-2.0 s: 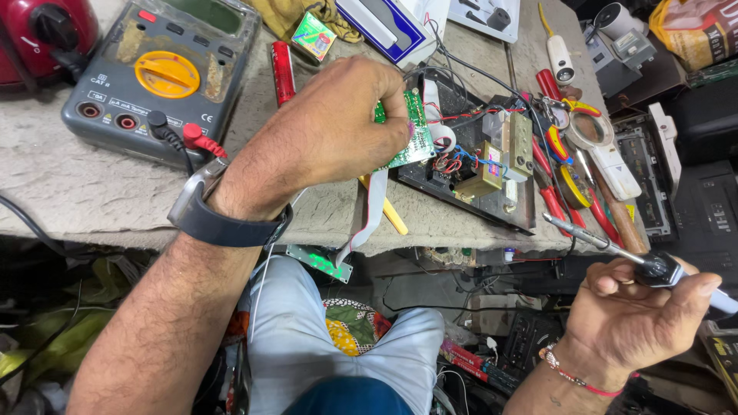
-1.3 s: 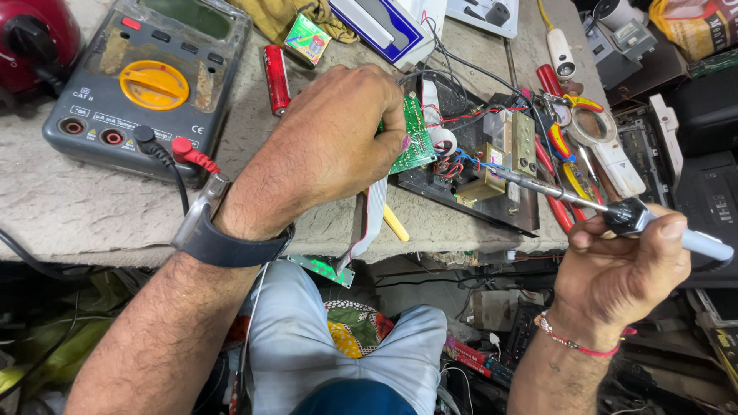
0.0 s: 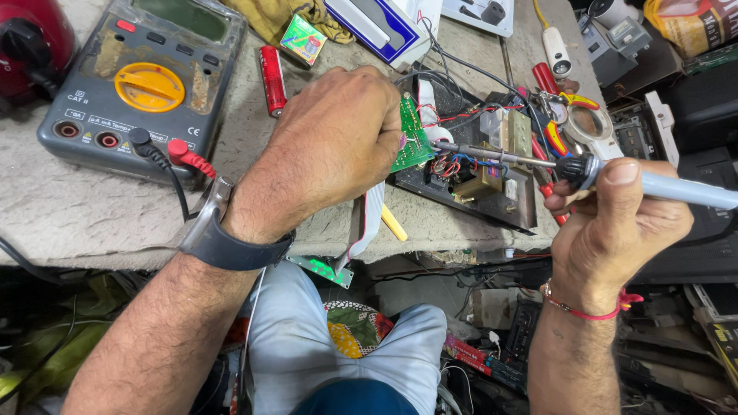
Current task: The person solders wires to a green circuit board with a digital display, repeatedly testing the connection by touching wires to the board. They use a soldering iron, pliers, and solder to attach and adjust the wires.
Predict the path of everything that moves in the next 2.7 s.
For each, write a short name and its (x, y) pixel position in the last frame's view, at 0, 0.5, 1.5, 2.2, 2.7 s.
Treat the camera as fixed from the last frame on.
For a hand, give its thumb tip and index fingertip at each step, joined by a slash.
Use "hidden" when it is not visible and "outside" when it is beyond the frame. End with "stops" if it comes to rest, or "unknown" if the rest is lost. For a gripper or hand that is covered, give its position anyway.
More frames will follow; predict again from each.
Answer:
soldering iron with grey-blue handle: (574, 171) (578, 141) (564, 135) (562, 138) (561, 141)
left hand: (390, 132)/(377, 138) (389, 134)/(376, 139) (388, 127)/(376, 126) (389, 130)/(375, 120) (389, 129)/(374, 115)
right hand: (624, 172)/(601, 184) (636, 126)/(615, 161) (616, 111)/(605, 146) (614, 117)/(613, 148) (613, 120)/(615, 150)

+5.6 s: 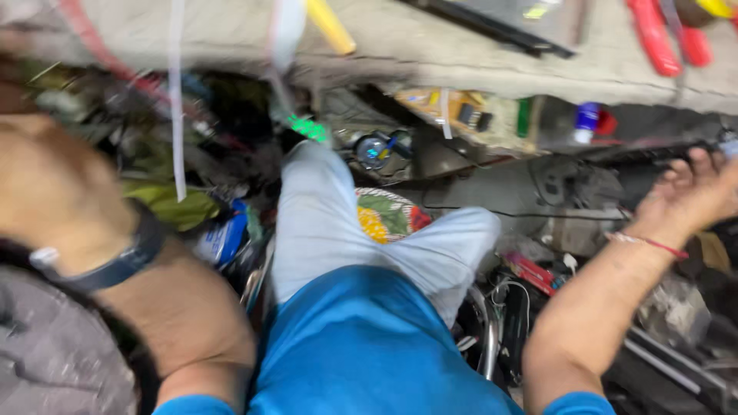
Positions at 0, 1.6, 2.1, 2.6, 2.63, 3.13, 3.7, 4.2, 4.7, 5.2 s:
thin white wire: (175, 92) (229, 30) (276, 58) (287, 46) (286, 48) (285, 47) (299, 52) (281, 30) (241, 17) (256, 34)
red and yellow handled pliers: outside outside outside (461, 151) (450, 155) (432, 170) (674, 135) outside outside outside
round yellow flux tin: (685, 2) (685, 2) (685, 2) (685, 2) (685, 2) (685, 2) (685, 2) (685, 2) (685, 2) (708, 47)

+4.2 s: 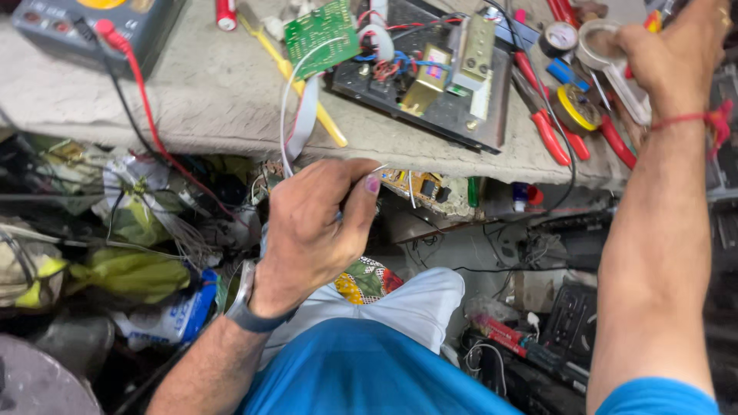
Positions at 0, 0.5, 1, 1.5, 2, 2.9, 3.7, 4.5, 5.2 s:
soldering iron with grey-blue handle: (622, 219) (622, 219) (622, 219) (622, 219) (622, 219) (622, 219) (654, 301) (478, 256) (473, 254)
thin white wire: (283, 121) (319, 97) (328, 110) (317, 134) (317, 130) (307, 130) (289, 133) stops
red and yellow handled pliers: (655, 21) (639, 43) (623, 66) stops
round yellow flux tin: (575, 108) (575, 108) (603, 151) (461, 214) (456, 218) (573, 124) stops
left hand: (368, 181)/(370, 169) (353, 197)/(341, 179) (397, 203)/(394, 192) (426, 200)/(424, 185) (425, 201)/(422, 185) (399, 208)/(400, 201) (383, 177)/(378, 167) stops

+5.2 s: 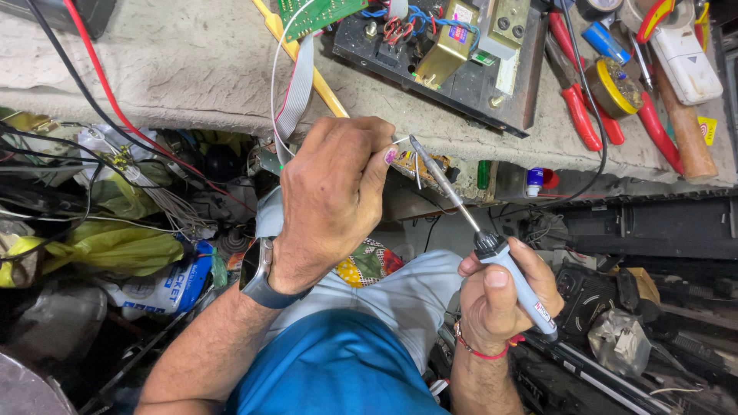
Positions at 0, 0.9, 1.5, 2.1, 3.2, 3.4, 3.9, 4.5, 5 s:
soldering iron with grey-blue handle: (489, 244) (648, 245) (616, 237) (567, 224) stops
green digital display board: (284, 182) (284, 182) (284, 182) (284, 182) (281, 237) (279, 238) (251, 223) (246, 224) (252, 223)
thin white wire: (272, 104) (293, 156) (307, 191) (358, 168) (350, 167) (341, 166) (315, 162) stops
grey ribbon cable: (295, 92) (295, 92) (295, 92) (295, 92) (242, 130) (248, 128) (261, 110) stops
left hand: (386, 152)/(380, 145) (374, 155)/(370, 147) (322, 274)/(303, 267) (301, 211)/(234, 169) (251, 244)/(278, 187) (238, 227)/(282, 188) (210, 203)/(265, 208) (208, 204)/(264, 210) (215, 204)/(270, 206)
right hand: (501, 275)/(513, 242) (660, 260)/(636, 257) (375, 265)/(412, 235) (443, 224)/(449, 206) (327, 227)/(331, 219) (319, 227)/(320, 217) (283, 227)/(275, 222) (273, 222)/(269, 220) (275, 220)/(269, 218)

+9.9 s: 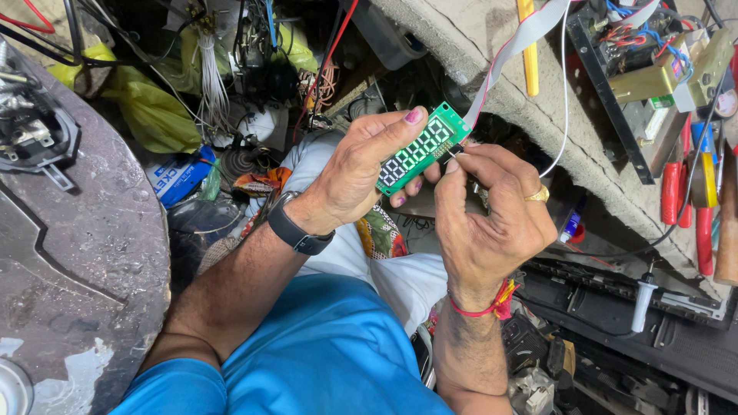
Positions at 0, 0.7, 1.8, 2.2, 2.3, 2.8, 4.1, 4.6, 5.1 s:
grey ribbon cable: (517, 41) (517, 43) (514, 48) (514, 49) (515, 49) (513, 49) (510, 52) stops

